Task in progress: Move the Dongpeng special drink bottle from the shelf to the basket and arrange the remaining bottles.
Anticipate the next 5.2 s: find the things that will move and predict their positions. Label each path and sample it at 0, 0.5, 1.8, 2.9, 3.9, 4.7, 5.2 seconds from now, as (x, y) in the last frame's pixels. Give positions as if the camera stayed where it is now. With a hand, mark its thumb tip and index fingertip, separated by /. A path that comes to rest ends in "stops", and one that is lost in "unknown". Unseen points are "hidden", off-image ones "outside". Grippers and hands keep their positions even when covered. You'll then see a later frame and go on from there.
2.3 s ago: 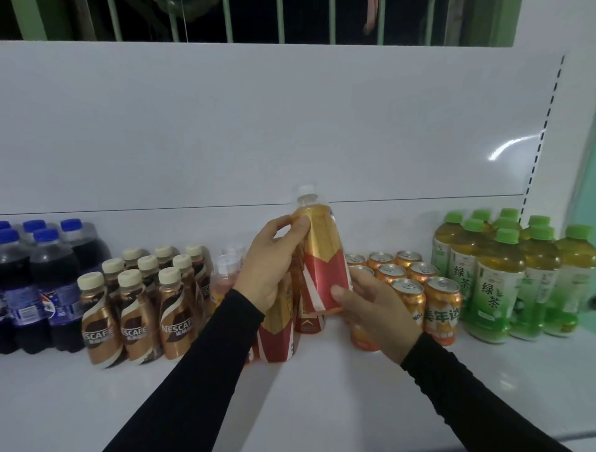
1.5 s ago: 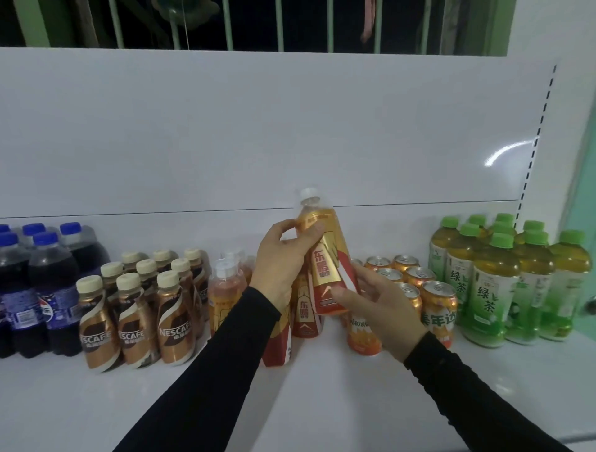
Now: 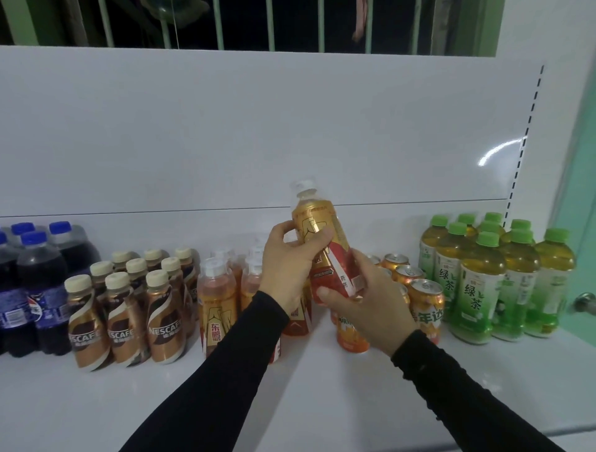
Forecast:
gold and red Dongpeng drink bottle: (325, 245) (337, 244) (344, 241) (346, 249) (300, 219) (229, 208) (236, 239)
left hand: (330, 229)/(304, 220) (296, 218)/(310, 222) (334, 205)/(327, 221) (347, 269)/(346, 216) (292, 161)/(285, 148) (228, 170)/(225, 155) (237, 229)/(240, 214)
right hand: (314, 287)/(333, 258) (349, 270)/(335, 259) (329, 272)/(363, 217) (342, 283)/(359, 242) (292, 265)/(319, 225) (309, 288)/(330, 261) (308, 290)/(330, 260)

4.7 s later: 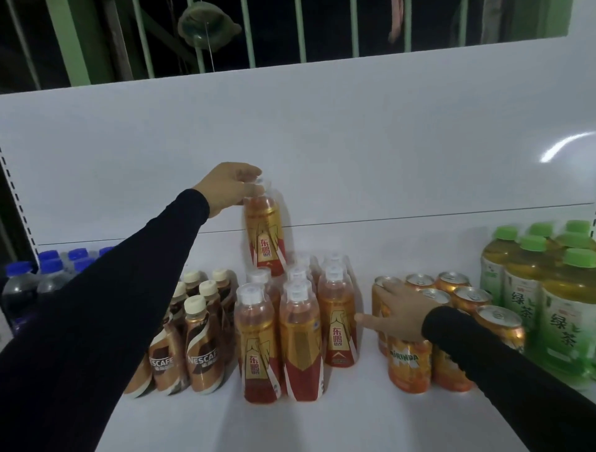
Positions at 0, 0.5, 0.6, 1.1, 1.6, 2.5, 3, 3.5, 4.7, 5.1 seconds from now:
gold and red Dongpeng drink bottle: (264, 230) (272, 262) (272, 265) (272, 268) (272, 273) stops
gold and red Dongpeng drink bottle: (304, 264) (304, 264) (304, 264) (304, 264) (304, 264) (296, 238) (293, 195) (333, 270) (363, 324) (361, 325)
left hand: (262, 190)/(259, 173) (273, 249)/(276, 232) (273, 260)/(275, 243) (268, 269)/(276, 255) (311, 259)/(305, 244) (295, 200)/(293, 189) (277, 133)/(277, 124) (334, 183)/(320, 176) (345, 280)/(338, 267) (362, 284)/(345, 269)
right hand: (354, 316)/(376, 282) (353, 317)/(375, 281) (353, 318)/(375, 282) (353, 318)/(375, 282) (353, 317)/(375, 283) (353, 310)/(375, 292) (351, 272)/(361, 244) (331, 325)/(348, 277) (376, 351)/(366, 327) (363, 370)/(364, 332)

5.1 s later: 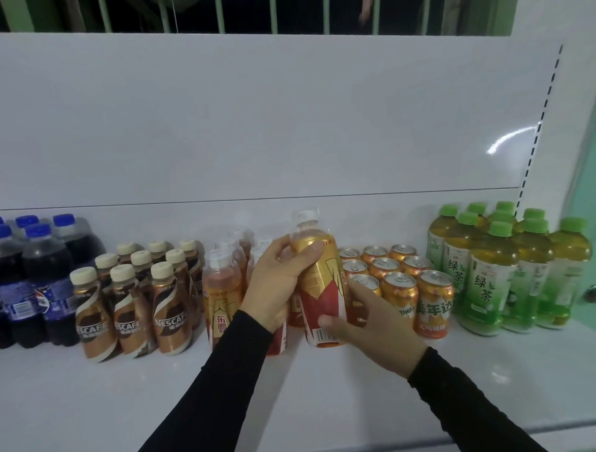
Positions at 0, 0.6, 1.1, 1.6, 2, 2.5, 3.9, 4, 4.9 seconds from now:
gold and red Dongpeng drink bottle: (319, 281) (321, 281) (324, 279) (323, 273) (324, 276) (332, 259) (333, 240) (333, 239) (340, 243)
left hand: (321, 246)/(308, 235) (317, 244)/(309, 240) (309, 238)/(316, 246) (309, 233)/(305, 235) (313, 241)/(310, 241) (311, 229)/(308, 228) (328, 221)/(316, 213) (334, 236)/(317, 204) (341, 230)/(330, 198)
right hand: (318, 315)/(321, 286) (338, 295)/(329, 280) (341, 304)/(324, 284) (328, 304)/(329, 275) (342, 301)/(325, 283) (355, 274)/(330, 269) (336, 265)/(352, 223) (349, 250)/(343, 232) (330, 281)/(356, 241)

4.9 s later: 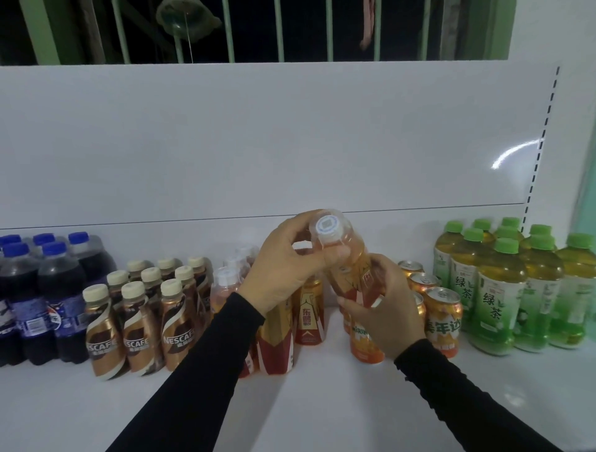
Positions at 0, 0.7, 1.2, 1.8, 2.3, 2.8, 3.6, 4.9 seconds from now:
gold and red Dongpeng drink bottle: (346, 261) (302, 203) (269, 197) (278, 233) (276, 249) (277, 250) (277, 250) hidden
gold and red Dongpeng drink bottle: hidden hidden (307, 250) (307, 250) (307, 250) (307, 250) (321, 235) (319, 285)
left hand: (347, 249)/(336, 217) (297, 144)/(292, 133) (270, 154)/(268, 142) (282, 206)/(285, 197) (281, 250)/(284, 240) (305, 234)/(299, 225) (328, 195)/(319, 187) (302, 242)/(302, 241)
right hand: (337, 299)/(362, 258) (317, 270)/(340, 230) (328, 291)/(345, 273) (328, 294)/(344, 270) (328, 294)/(344, 268) (328, 294)/(344, 270) (329, 283)/(343, 283) (336, 292)/(316, 295)

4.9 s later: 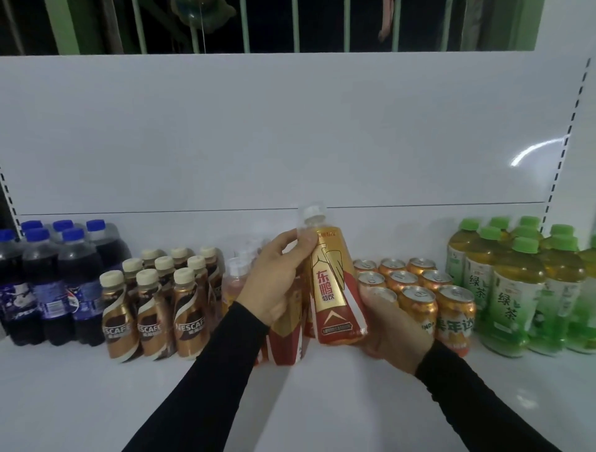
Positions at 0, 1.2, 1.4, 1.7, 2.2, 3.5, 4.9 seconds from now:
gold and red Dongpeng drink bottle: (331, 278) (333, 285) (336, 281) (333, 283) (342, 279) (354, 261) (361, 242)
left hand: (314, 234)/(314, 234) (326, 245)/(308, 233) (330, 248)/(309, 233) (334, 250)/(307, 234) (330, 240)/(328, 244) (366, 240)/(328, 213) (367, 240)/(329, 197)
right hand: (347, 286)/(327, 288) (342, 316)/(337, 290) (357, 299)/(337, 297) (352, 291)/(339, 289) (367, 299)/(344, 295) (367, 280)/(351, 276) (374, 266)/(367, 241)

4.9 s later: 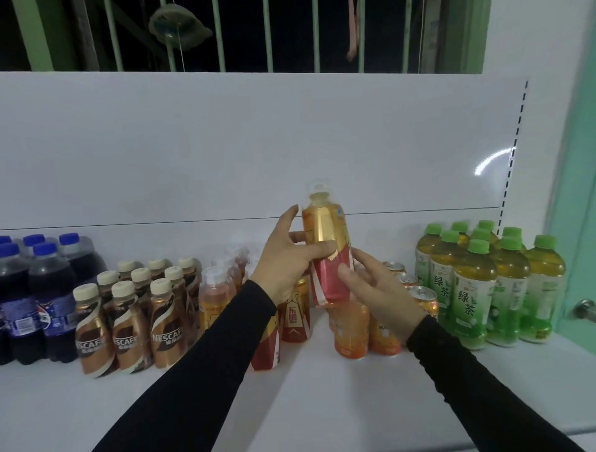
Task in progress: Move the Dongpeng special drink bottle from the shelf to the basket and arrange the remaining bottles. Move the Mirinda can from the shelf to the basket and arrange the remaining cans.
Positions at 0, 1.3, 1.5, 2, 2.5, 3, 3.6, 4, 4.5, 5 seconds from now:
gold and red Dongpeng drink bottle: (328, 248) (321, 244) (322, 230) (307, 205) (297, 232) (295, 251) stops
left hand: (334, 246)/(300, 206) (319, 209)/(311, 188) (321, 184)/(312, 172) (310, 161)/(310, 153) (299, 206)/(306, 198) (292, 248)/(301, 241) (296, 239)/(300, 238) (294, 221)/(296, 217) (348, 306)/(328, 290) (368, 319)/(347, 289)
right hand: (339, 269)/(334, 246) (319, 281)/(335, 244) (311, 263)/(341, 230) (319, 270)/(336, 245) (326, 281)/(336, 266) (325, 285)/(335, 269) (325, 281)/(335, 268) (343, 253)/(345, 242) (381, 298)/(379, 280) (397, 347)/(398, 323)

